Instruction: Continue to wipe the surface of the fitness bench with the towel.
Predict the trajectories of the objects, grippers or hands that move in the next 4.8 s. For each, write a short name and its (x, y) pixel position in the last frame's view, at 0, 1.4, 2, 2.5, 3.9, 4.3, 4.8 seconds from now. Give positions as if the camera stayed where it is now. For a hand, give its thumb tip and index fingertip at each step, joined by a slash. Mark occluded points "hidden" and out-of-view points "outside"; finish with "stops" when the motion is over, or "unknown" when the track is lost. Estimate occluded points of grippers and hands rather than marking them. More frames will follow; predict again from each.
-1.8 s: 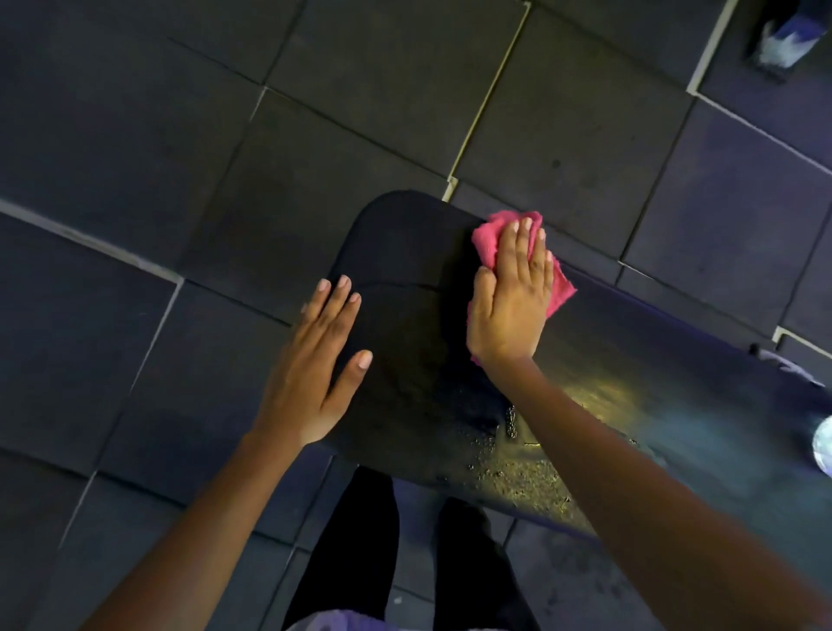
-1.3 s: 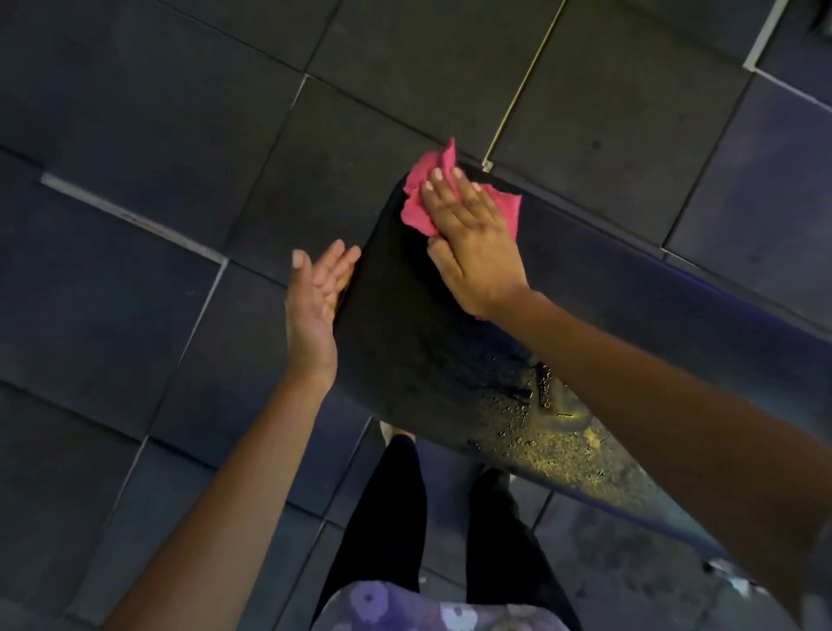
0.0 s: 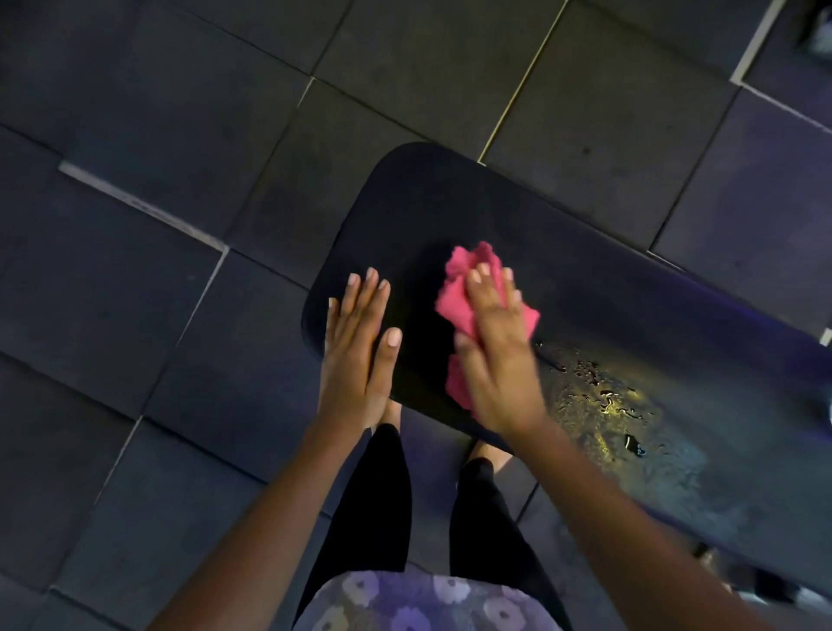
pink towel: (481, 312) (751, 455) (740, 457) (647, 487) (737, 504) (666, 492) (689, 468)
left hand: (390, 323)/(382, 280) (557, 403)/(552, 355) (556, 411)/(552, 356) (563, 424)/(555, 361) (597, 470)/(593, 414) (534, 438)/(522, 383) (478, 418)/(473, 363)
right hand: (457, 328)/(469, 274) (716, 442)/(766, 419) (718, 454)/(739, 418) (676, 500)/(649, 443) (726, 510)/(729, 465) (672, 500)/(666, 445) (660, 471)/(693, 433)

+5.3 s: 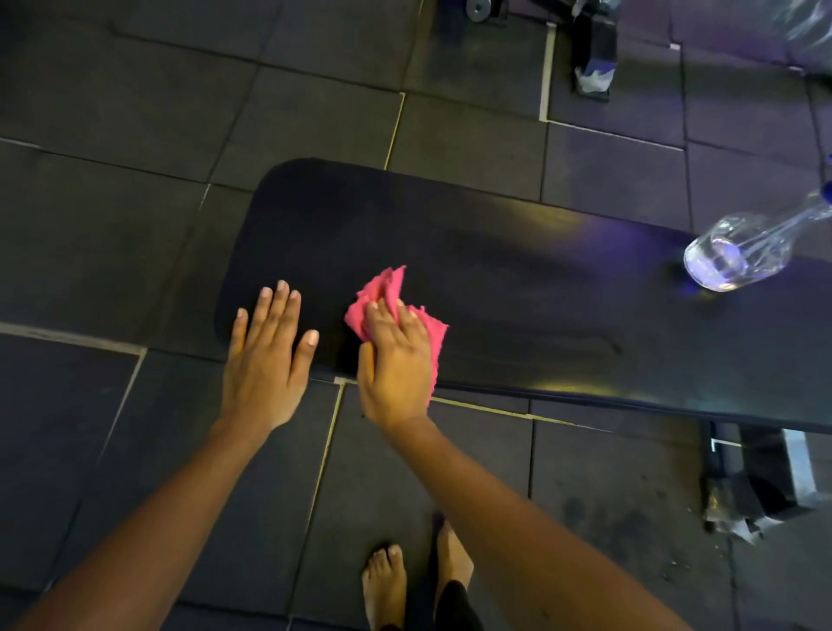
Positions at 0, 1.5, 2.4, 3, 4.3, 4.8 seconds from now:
pink towel: (397, 328) (479, 288) (280, 275) (298, 212) (411, 319) (482, 266)
left hand: (309, 331)/(290, 294) (289, 309)/(269, 276) (217, 302)/(220, 283) (188, 285)/(215, 273) (352, 280)/(341, 254) (407, 321)/(400, 290)
right hand: (372, 342)/(370, 310) (456, 300)/(464, 264) (272, 305)/(253, 282) (299, 203)/(281, 180) (421, 346)/(380, 327) (472, 307)/(460, 263)

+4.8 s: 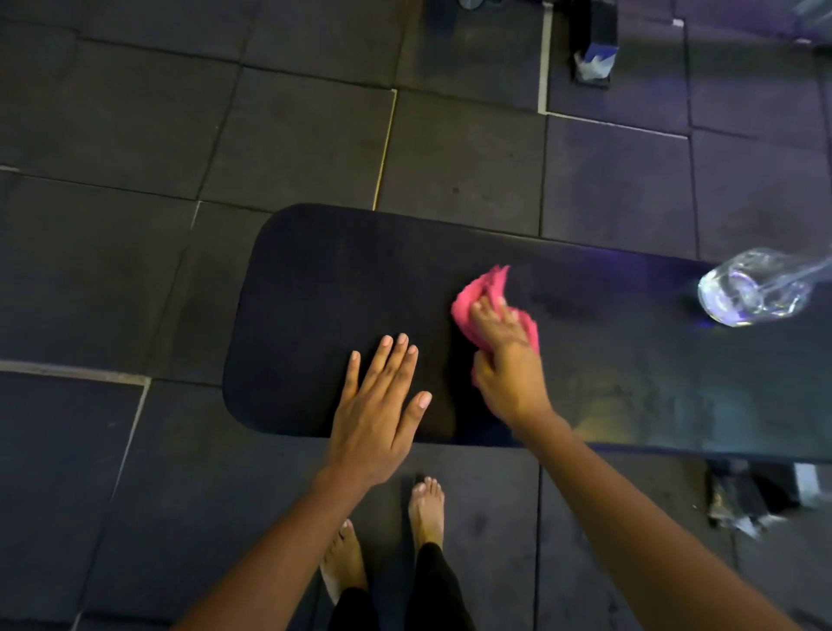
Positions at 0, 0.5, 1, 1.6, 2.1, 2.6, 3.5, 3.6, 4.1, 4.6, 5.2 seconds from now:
pink towel: (493, 316) (558, 388) (575, 415) (625, 412) (568, 291) (534, 379) (536, 373) (532, 379) (593, 298) (622, 294) (552, 345)
left hand: (422, 388)/(411, 347) (462, 394)/(454, 351) (533, 416)/(520, 376) (534, 420)/(520, 380) (495, 386)/(477, 346) (484, 355)/(479, 318) (503, 340)/(500, 319) (491, 349)/(493, 326) (546, 228)/(531, 194) (548, 350)/(549, 298) (513, 297)/(516, 277)
right hand: (485, 361)/(471, 312) (571, 427)/(562, 369) (571, 462)/(555, 397) (607, 457)/(599, 397) (549, 319)/(534, 301) (567, 368)/(558, 330) (565, 347)/(567, 341) (565, 366)/(575, 357) (664, 255)/(678, 231) (687, 382)/(698, 368) (608, 324)/(606, 309)

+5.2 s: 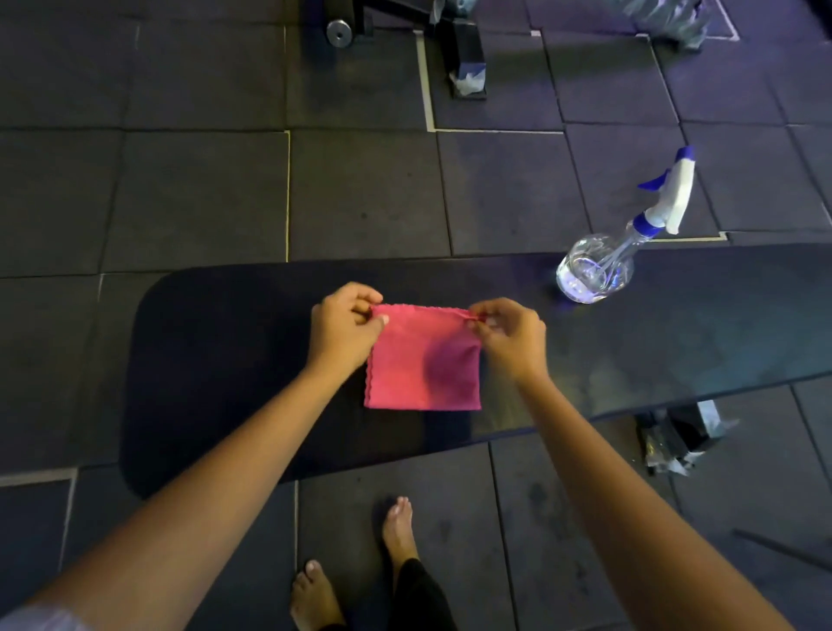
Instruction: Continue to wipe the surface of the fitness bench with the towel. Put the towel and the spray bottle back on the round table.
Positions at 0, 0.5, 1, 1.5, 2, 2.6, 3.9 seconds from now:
pink towel: (424, 358) (421, 356) (420, 357) (460, 348) (536, 273) (653, 237) hidden
clear spray bottle with white and blue nozzle: (618, 251) (618, 251) (618, 251) (618, 251) (618, 251) (745, 281) hidden
left hand: (386, 321)/(383, 303) (368, 336)/(366, 317) (397, 372)/(355, 346) (456, 341)/(453, 331) (529, 263)/(519, 252) (640, 225)/(628, 208) unknown
right hand: (473, 327)/(467, 315) (400, 378)/(414, 325) (431, 366)/(446, 331) (530, 367)/(533, 352) (612, 253)/(661, 239) (757, 257)/(767, 249) unknown

